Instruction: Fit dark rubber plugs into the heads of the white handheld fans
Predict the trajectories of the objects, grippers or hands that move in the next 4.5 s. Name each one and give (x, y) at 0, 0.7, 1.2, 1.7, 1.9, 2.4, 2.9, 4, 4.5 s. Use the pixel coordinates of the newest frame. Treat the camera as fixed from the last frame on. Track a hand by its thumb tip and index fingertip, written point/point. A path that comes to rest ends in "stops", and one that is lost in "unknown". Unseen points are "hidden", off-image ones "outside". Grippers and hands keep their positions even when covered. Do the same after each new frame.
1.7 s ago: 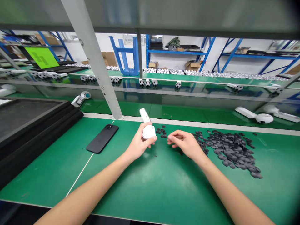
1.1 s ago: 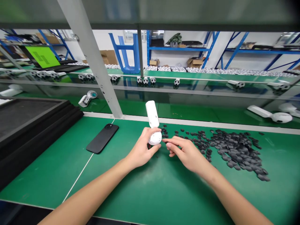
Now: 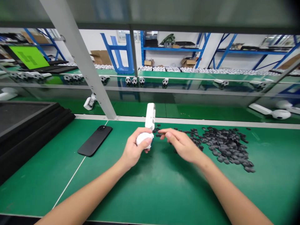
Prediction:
white handheld fan: (148, 127) (139, 118) (149, 123) (157, 131) (156, 131) (157, 134) (160, 134) (175, 100) (175, 100)
white handheld fan: (90, 101) (90, 101) (90, 101) (90, 101) (90, 101) (90, 101) (90, 101) hidden (144, 100)
left hand: (152, 139)/(151, 134) (150, 135)/(145, 124) (157, 142)/(151, 127) (158, 149)/(157, 131) (158, 150)/(156, 131) (161, 155)/(157, 135) (162, 152)/(157, 139) (151, 99)/(147, 97) (149, 99)/(148, 101)
right hand: (167, 133)/(162, 135) (171, 130)/(172, 133) (171, 128)/(171, 132) (155, 144)/(158, 147) (155, 145)/(158, 148) (154, 146)/(161, 151) (155, 147)/(157, 149) (171, 142)/(171, 142) (169, 136)/(167, 139)

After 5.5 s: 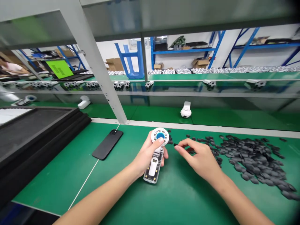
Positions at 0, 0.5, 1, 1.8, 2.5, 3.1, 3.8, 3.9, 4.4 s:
white handheld fan: (156, 155) (159, 164) (159, 167) (159, 168) (157, 170) (158, 154) (166, 149) (166, 149) (145, 144)
dark rubber plug: (176, 145) (167, 151) (169, 152) (170, 158) (167, 155) hidden hidden hidden hidden
dark rubber plug: hidden hidden hidden hidden (187, 134) (176, 146) (173, 153) (173, 154) hidden
left hand: (164, 139)/(162, 137) (165, 142)/(165, 136) (176, 155)/(166, 138) (180, 164)/(172, 145) (169, 147)/(168, 142) (168, 147)/(165, 131) (180, 161)/(169, 136) (181, 162)/(169, 137) (155, 131)/(156, 129)
right hand: (177, 147)/(177, 150) (168, 154)/(169, 157) (172, 153)/(172, 156) (169, 156)/(167, 143) (189, 135)/(188, 135) (177, 148)/(174, 146) (171, 155)/(175, 160) (172, 155)/(175, 160) (178, 141)/(175, 145)

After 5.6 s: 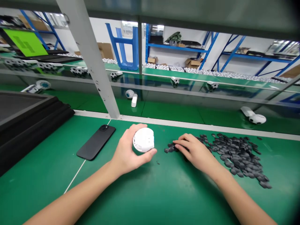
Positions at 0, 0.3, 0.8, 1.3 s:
white handheld fan: (143, 140) (143, 138) (151, 141) (151, 140)
left hand: (153, 150)/(147, 127) (154, 147)/(146, 126) (158, 156)/(154, 137) (159, 154)/(156, 135)
right hand: (177, 146)/(172, 144) (174, 145)/(172, 146) (174, 138)/(173, 141) (172, 140)/(170, 141)

